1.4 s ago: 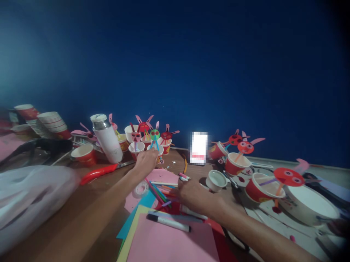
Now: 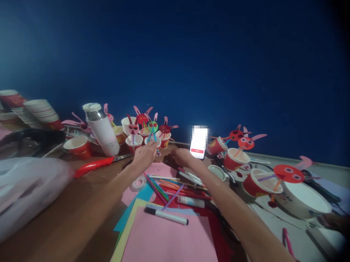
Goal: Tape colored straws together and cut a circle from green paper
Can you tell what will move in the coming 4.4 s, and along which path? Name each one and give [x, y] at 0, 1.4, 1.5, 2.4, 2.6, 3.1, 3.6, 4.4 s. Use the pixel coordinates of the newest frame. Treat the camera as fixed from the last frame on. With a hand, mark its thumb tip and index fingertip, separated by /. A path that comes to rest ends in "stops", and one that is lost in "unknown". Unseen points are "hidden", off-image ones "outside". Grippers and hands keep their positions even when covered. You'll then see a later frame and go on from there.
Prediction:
left hand: [157, 150]/[159, 147] [159, 168]/[160, 169] [160, 170]/[159, 173] [154, 178]/[157, 181] [154, 178]/[157, 180] [156, 177]/[159, 174] [157, 174]/[159, 177] [159, 171]/[162, 167]
right hand: [172, 159]/[173, 156] [174, 156]/[176, 154] [177, 153]/[177, 153] [163, 159]/[164, 159] [161, 159]/[162, 160] [166, 157]/[167, 158] [157, 162]/[161, 159] [164, 170]/[166, 171]

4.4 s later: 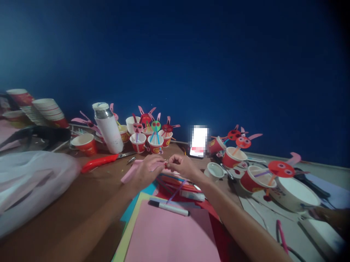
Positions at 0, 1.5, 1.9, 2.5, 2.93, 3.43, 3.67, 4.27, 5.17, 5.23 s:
yellow straw: [168, 161] [168, 161] [168, 161] [168, 161] hidden hidden hidden [161, 163] [171, 152] [170, 154]
left hand: [163, 165]/[166, 162] [110, 192]/[111, 196] [137, 161]/[140, 158] [152, 167]/[153, 170] [131, 165]/[134, 163] [113, 178]/[116, 175] [136, 164]/[138, 160] [147, 172]/[150, 170] [151, 162]/[156, 160] [152, 163]/[157, 161]
right hand: [167, 164]/[169, 166] [168, 159]/[171, 159] [165, 159]/[167, 158] [168, 154]/[168, 154] [153, 168]/[152, 171] unknown

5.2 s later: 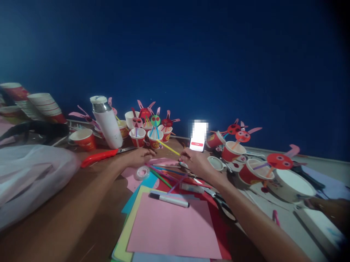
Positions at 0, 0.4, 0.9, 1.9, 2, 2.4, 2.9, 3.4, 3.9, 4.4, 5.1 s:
yellow straw: [170, 148] [170, 169] [164, 170] [161, 173] [161, 173] [161, 174] [162, 177] [161, 177] [162, 177] [182, 184] [182, 184]
bunch of colored straws: [172, 175] [170, 176] [168, 176] [165, 176] [165, 176] [166, 176] [166, 178] [165, 179] [166, 178] [182, 189] [182, 189]
pink paper sheet with cut edge: [139, 171] [139, 171] [149, 165] [142, 173] [142, 173] [141, 176] stops
left hand: [152, 158]/[156, 155] [155, 160]/[155, 157] [153, 155]/[153, 157] [142, 160]/[144, 159] [142, 159]/[144, 159] [141, 160]/[145, 159] [131, 154]/[134, 152] [128, 161]/[130, 154] [131, 153]/[133, 150] unknown
right hand: [183, 156]/[182, 157] [186, 171]/[184, 173] [175, 171]/[176, 172] [167, 177]/[170, 174] [167, 176]/[170, 174] [172, 176]/[171, 175] [173, 177]/[171, 176] [173, 177]/[171, 177] [170, 178]/[170, 176] [191, 173]/[188, 172] [200, 187]/[198, 191]

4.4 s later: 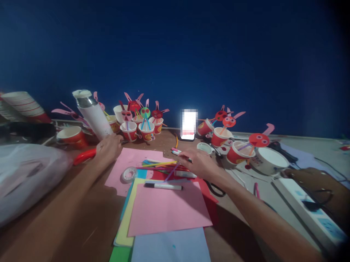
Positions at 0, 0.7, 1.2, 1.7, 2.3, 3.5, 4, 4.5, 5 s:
thin black pen: hidden hidden [188, 160] [182, 154] [169, 165] [169, 166] [169, 170] [168, 164] [132, 149]
small dark pen cap: hidden [146, 161] [157, 155] [152, 158] [156, 162] [158, 163] hidden hidden hidden
right hand: [181, 158]/[179, 158] [190, 169]/[189, 174] [196, 163]/[198, 164] [195, 158]/[194, 159] [180, 169]/[176, 165] [180, 169]/[177, 168] [178, 172]/[176, 173] [179, 166]/[174, 161] [192, 155]/[189, 157]

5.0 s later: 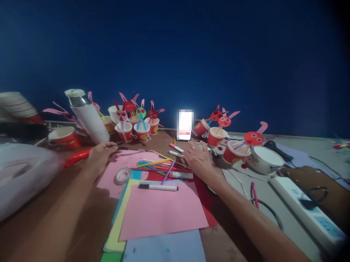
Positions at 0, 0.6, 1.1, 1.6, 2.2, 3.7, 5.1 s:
white marker with black cap: [159, 187] [159, 187] [159, 187] [159, 187] [159, 187] [160, 173] [156, 189]
pair of white markers with red and pink caps: [177, 151] [173, 148] [171, 147] [164, 139] [165, 133] [167, 137] [167, 137]
left hand: [118, 149]/[116, 146] [122, 153]/[125, 152] [136, 157]/[138, 155] [137, 158]/[139, 157] [138, 158]/[141, 157] [145, 163]/[150, 162] [105, 112]/[110, 111]
right hand: [187, 155]/[185, 157] [181, 151]/[180, 152] [177, 152]/[178, 152] [166, 146]/[168, 142] [166, 135]/[169, 136] [171, 183]/[168, 181] [167, 189]/[167, 191]

